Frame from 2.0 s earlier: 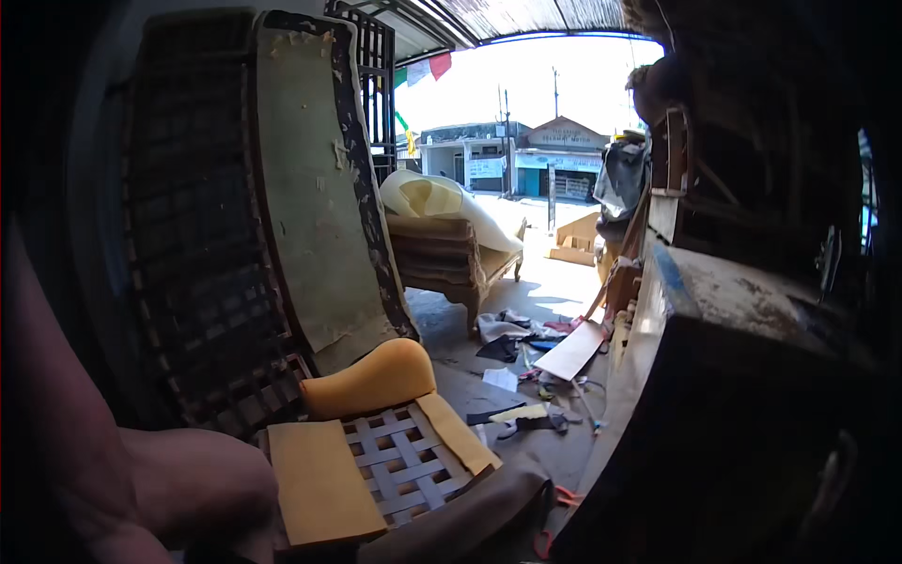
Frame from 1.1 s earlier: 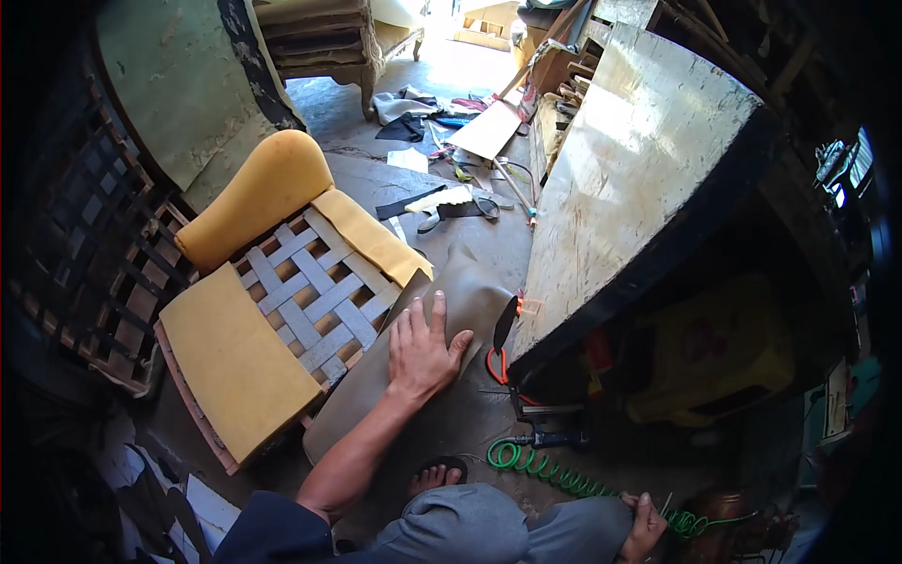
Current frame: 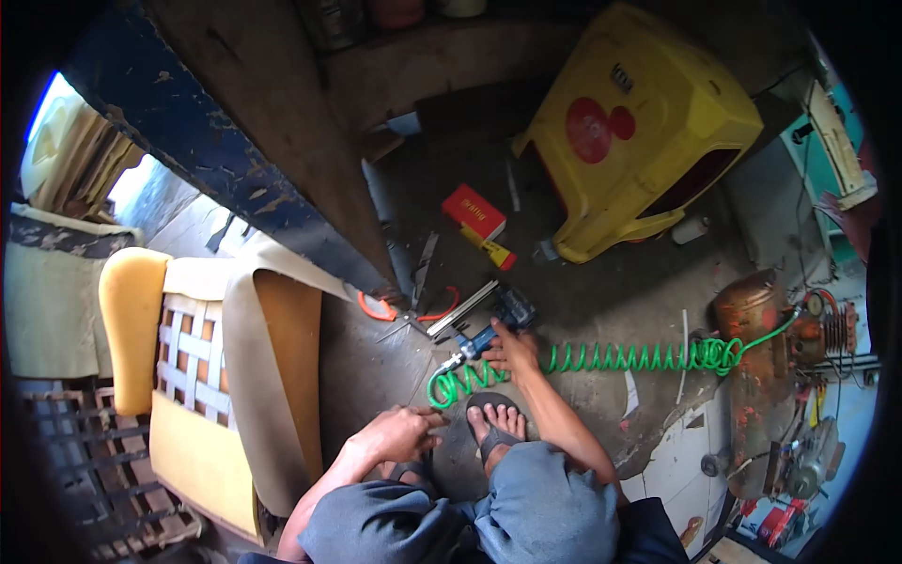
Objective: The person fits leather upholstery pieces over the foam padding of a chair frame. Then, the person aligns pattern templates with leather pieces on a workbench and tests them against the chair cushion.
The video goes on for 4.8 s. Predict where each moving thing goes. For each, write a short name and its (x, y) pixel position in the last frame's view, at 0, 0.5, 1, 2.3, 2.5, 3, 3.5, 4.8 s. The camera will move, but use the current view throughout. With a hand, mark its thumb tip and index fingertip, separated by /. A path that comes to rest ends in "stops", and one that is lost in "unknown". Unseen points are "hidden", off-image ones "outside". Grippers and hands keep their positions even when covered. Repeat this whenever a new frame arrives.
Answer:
chair frame with yellow foam and webbing: (194, 364) (194, 364) (194, 364) (240, 439) stops
sewn brown leather armrest cover: (261, 374) (261, 374) (261, 374) (328, 517) (320, 527) (356, 524) (358, 520) (372, 526)
pneumatic staple gun with green coiled hose: (486, 319) (533, 298) hidden hidden hidden (477, 339) stops
orange-handled scissors: (406, 312) (406, 312) (406, 312) (406, 312) (438, 322) hidden hidden hidden
left hand: (434, 431)/(439, 410) (314, 480)/(319, 472) (270, 512)/(291, 487) (285, 540)/(280, 535) (315, 509)/(319, 493) (341, 474)/(348, 456) (344, 478)/(347, 459) (342, 468)/(350, 456)
right hand: (493, 320)/(497, 332) (554, 298)/(569, 294) (329, 317)/(322, 271) (454, 304)/(434, 295) (488, 300)/(481, 292) (337, 426)/(343, 399) (367, 449)/(367, 431) (368, 422)/(390, 415)

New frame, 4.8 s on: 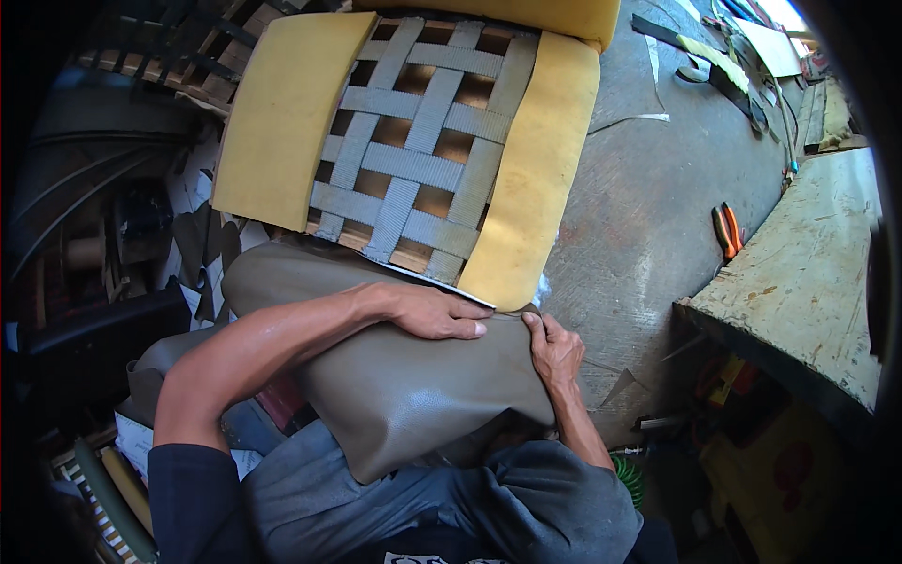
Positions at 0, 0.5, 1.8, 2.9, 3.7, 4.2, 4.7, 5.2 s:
sewn brown leather armrest cover: (402, 367) (403, 361) (400, 353) (394, 339) (376, 327) (376, 349) (385, 360) (383, 359)
left hand: (479, 326)/(481, 305) (464, 302)/(441, 293) (320, 259)/(313, 253) (249, 340)/(248, 327) (288, 341)/(298, 333) (320, 267)/(324, 260) (349, 262)/(343, 267) (352, 270)/(346, 275)
right hand: (529, 309)/(540, 327) (528, 311)/(538, 329) (532, 307)/(543, 324) (559, 299)/(573, 301) (327, 261)/(342, 261) (347, 285)/(366, 270) (380, 275)/(403, 283) (380, 268)/(402, 284)

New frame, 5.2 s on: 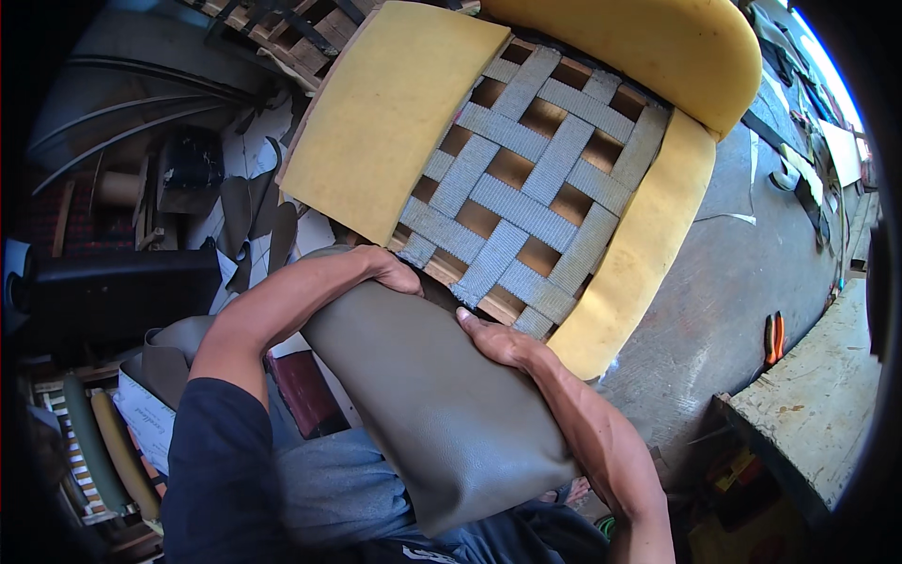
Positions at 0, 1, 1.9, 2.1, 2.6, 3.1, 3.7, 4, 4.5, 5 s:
sewn brown leather armrest cover: (437, 395) (390, 353) (369, 318) (383, 321) (409, 318) (420, 327) (386, 334) (387, 320) (356, 352) (471, 352)
left hand: (427, 298)/(413, 297) (288, 260)/(296, 250) (347, 261)/(357, 268) (361, 275)/(367, 284) (341, 285)/(365, 292) (360, 286)/(382, 288) (368, 283)/(395, 282) (368, 283)/(390, 281) (338, 347)/(345, 330) (394, 349)/(420, 339)
right hand: (462, 307)/(471, 323) (382, 295)/(401, 277) (315, 265)/(328, 241) (316, 261)/(332, 256) (371, 252)/(358, 254) (390, 274)/(385, 279) (306, 315)/(309, 263) (357, 377)/(331, 315) (341, 334)/(368, 284) (558, 374)/(569, 352)

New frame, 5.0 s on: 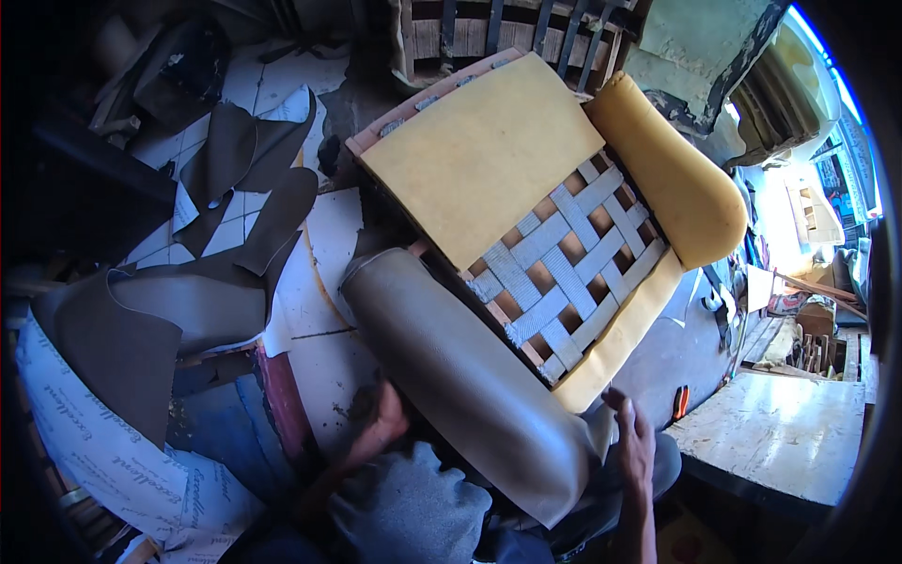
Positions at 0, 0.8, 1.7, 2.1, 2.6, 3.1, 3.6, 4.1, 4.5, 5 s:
chair frame with yellow foam and webbing: (552, 257) (588, 253) (597, 229) stops
sewn brown leather armrest cover: (465, 381) (478, 288) (467, 241) (452, 275) (440, 275) (441, 234) (449, 211) (467, 214) (478, 225) (456, 215)
left hand: (382, 366)/(413, 361) (434, 214)/(458, 225) (438, 302)/(439, 276) (423, 296)/(412, 268) (572, 333)/(604, 299) (435, 375)/(485, 336) (425, 360)/(447, 339) (490, 396)/(488, 382) (422, 258)/(404, 274) (400, 251)/(397, 257)
right hand: (614, 397)/(600, 387) (529, 454)/(572, 369) (501, 332)/(473, 338) (493, 341)/(480, 353) (491, 346)/(477, 354) (484, 348)/(472, 355) (546, 311)/(535, 290) (508, 305)/(504, 277) (509, 304)/(507, 276) unknown

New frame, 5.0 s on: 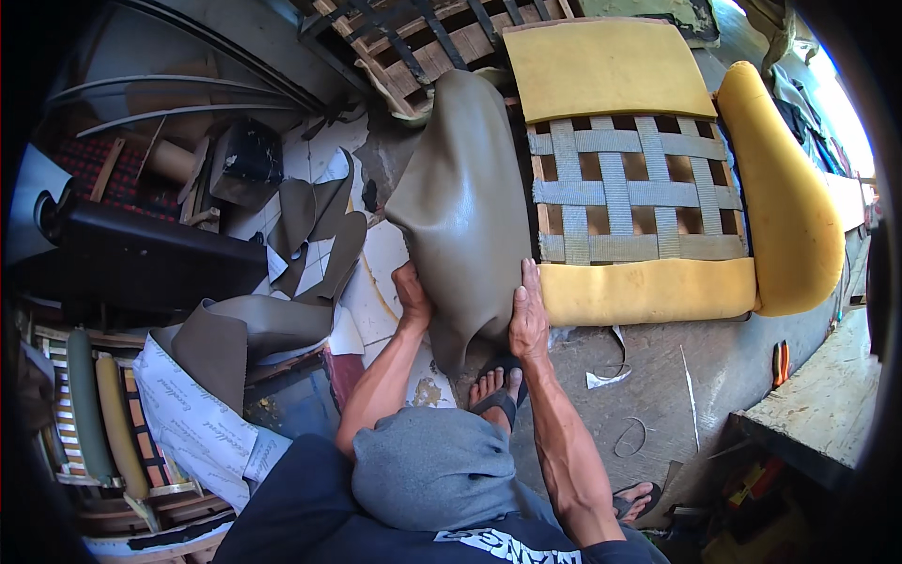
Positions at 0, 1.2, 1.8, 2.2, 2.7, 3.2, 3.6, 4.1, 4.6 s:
chair frame with yellow foam and webbing: (631, 183) (631, 183) (585, 203) (566, 215) stops
sewn brown leather armrest cover: (465, 211) (472, 209) (408, 200) (395, 171) (381, 179) stops
left hand: (419, 253)/(423, 260) (424, 258)/(402, 232) (344, 213)/(335, 203) (337, 191)/(321, 179) (733, 360)/(751, 354) (681, 440)/(693, 425) (631, 467)/(637, 437) (320, 197)/(331, 192) (308, 238)/(306, 233)

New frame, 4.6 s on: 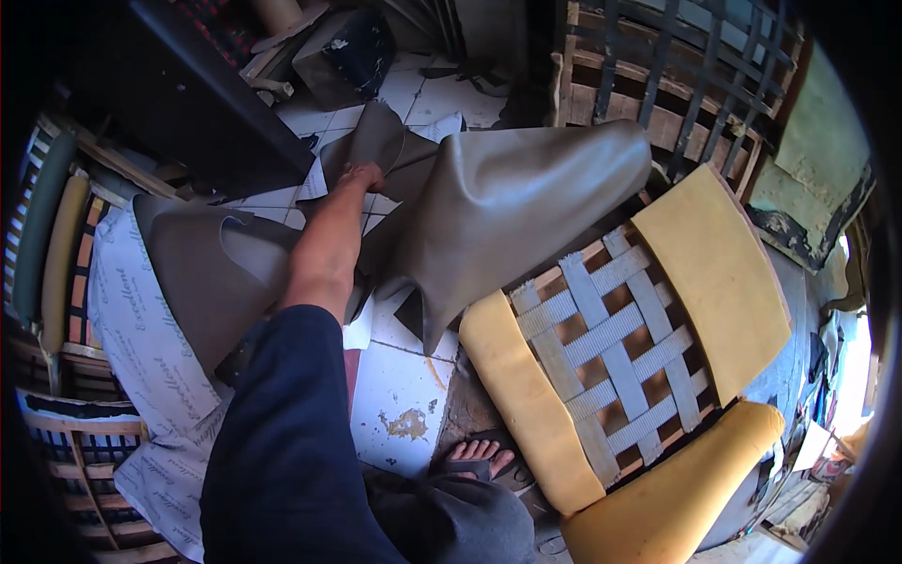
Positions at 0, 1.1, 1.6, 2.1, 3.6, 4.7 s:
brown leather cut pieces with white backing: (378, 152) (390, 176) hidden hidden hidden hidden
left hand: (370, 179)/(369, 170) (412, 197)/(410, 197) unknown
right hand: (511, 454)/(493, 438) (521, 458)/(511, 437) outside unknown

